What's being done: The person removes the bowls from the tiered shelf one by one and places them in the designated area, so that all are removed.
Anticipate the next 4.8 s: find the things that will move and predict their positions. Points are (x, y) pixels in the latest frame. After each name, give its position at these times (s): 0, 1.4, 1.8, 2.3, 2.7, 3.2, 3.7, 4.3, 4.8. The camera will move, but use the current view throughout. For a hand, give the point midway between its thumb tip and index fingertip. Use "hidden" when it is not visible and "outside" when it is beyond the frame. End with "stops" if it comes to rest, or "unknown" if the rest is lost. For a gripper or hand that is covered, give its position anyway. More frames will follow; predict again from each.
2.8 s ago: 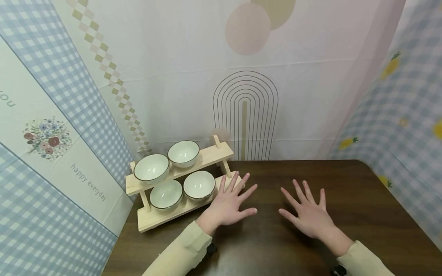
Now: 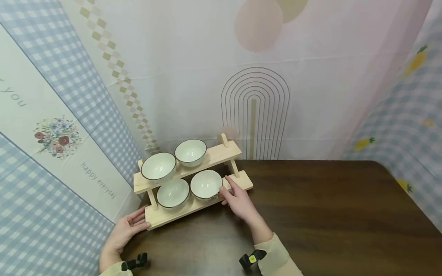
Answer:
white ceramic bowl with brown rim: (207, 186) (207, 186) (207, 186) (207, 186) (208, 187) (219, 185) (239, 183) (260, 175) (268, 175)
right hand: (224, 181) (219, 183) (220, 184) (220, 184) (222, 185) (232, 184) (254, 180) (273, 175) (281, 176)

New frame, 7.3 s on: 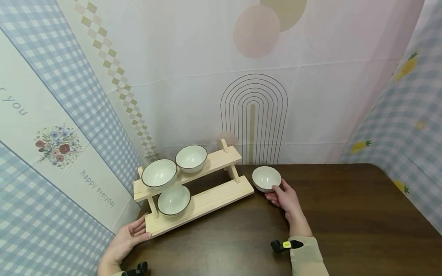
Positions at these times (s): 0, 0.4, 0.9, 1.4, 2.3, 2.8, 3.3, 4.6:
right hand: (279, 181) (276, 180) (278, 181) (280, 181) (289, 173) (289, 169) (279, 165) (222, 189)

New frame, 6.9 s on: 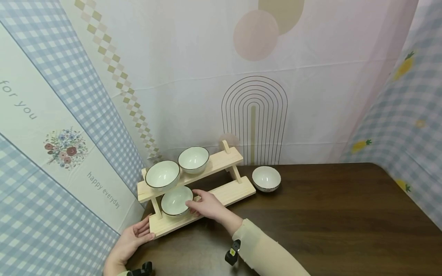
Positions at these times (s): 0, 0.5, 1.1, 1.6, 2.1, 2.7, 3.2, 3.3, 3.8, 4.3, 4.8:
white ceramic bowl with brown rim: (178, 202) (177, 202) (178, 203) (180, 205) (183, 208) (189, 211) (192, 211) (193, 211) (204, 207) (217, 198) (223, 196)
right hand: (190, 197) (190, 197) (192, 198) (194, 200) (197, 203) (204, 205) (207, 206) (208, 206) (219, 202) (231, 194) (238, 192)

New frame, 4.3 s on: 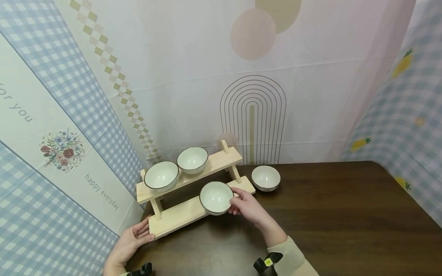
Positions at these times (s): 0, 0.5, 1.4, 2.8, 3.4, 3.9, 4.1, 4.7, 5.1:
white ceramic bowl with brown rim: (217, 198) (223, 196) (239, 189) (264, 177) (276, 174) (290, 172) (293, 173) (297, 177) (296, 179)
right hand: (231, 194) (237, 192) (253, 186) (278, 177) (290, 176) (303, 176) (306, 177) (310, 181) (310, 183)

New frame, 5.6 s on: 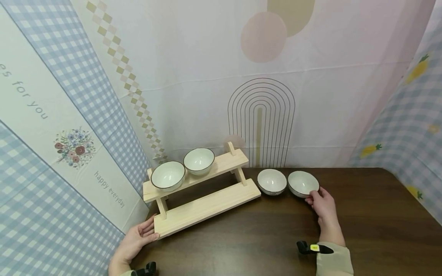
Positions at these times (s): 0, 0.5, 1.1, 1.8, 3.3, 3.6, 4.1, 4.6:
right hand: (317, 189) (317, 189) (316, 185) (316, 184) (331, 178) (331, 175) (318, 168) (248, 171)

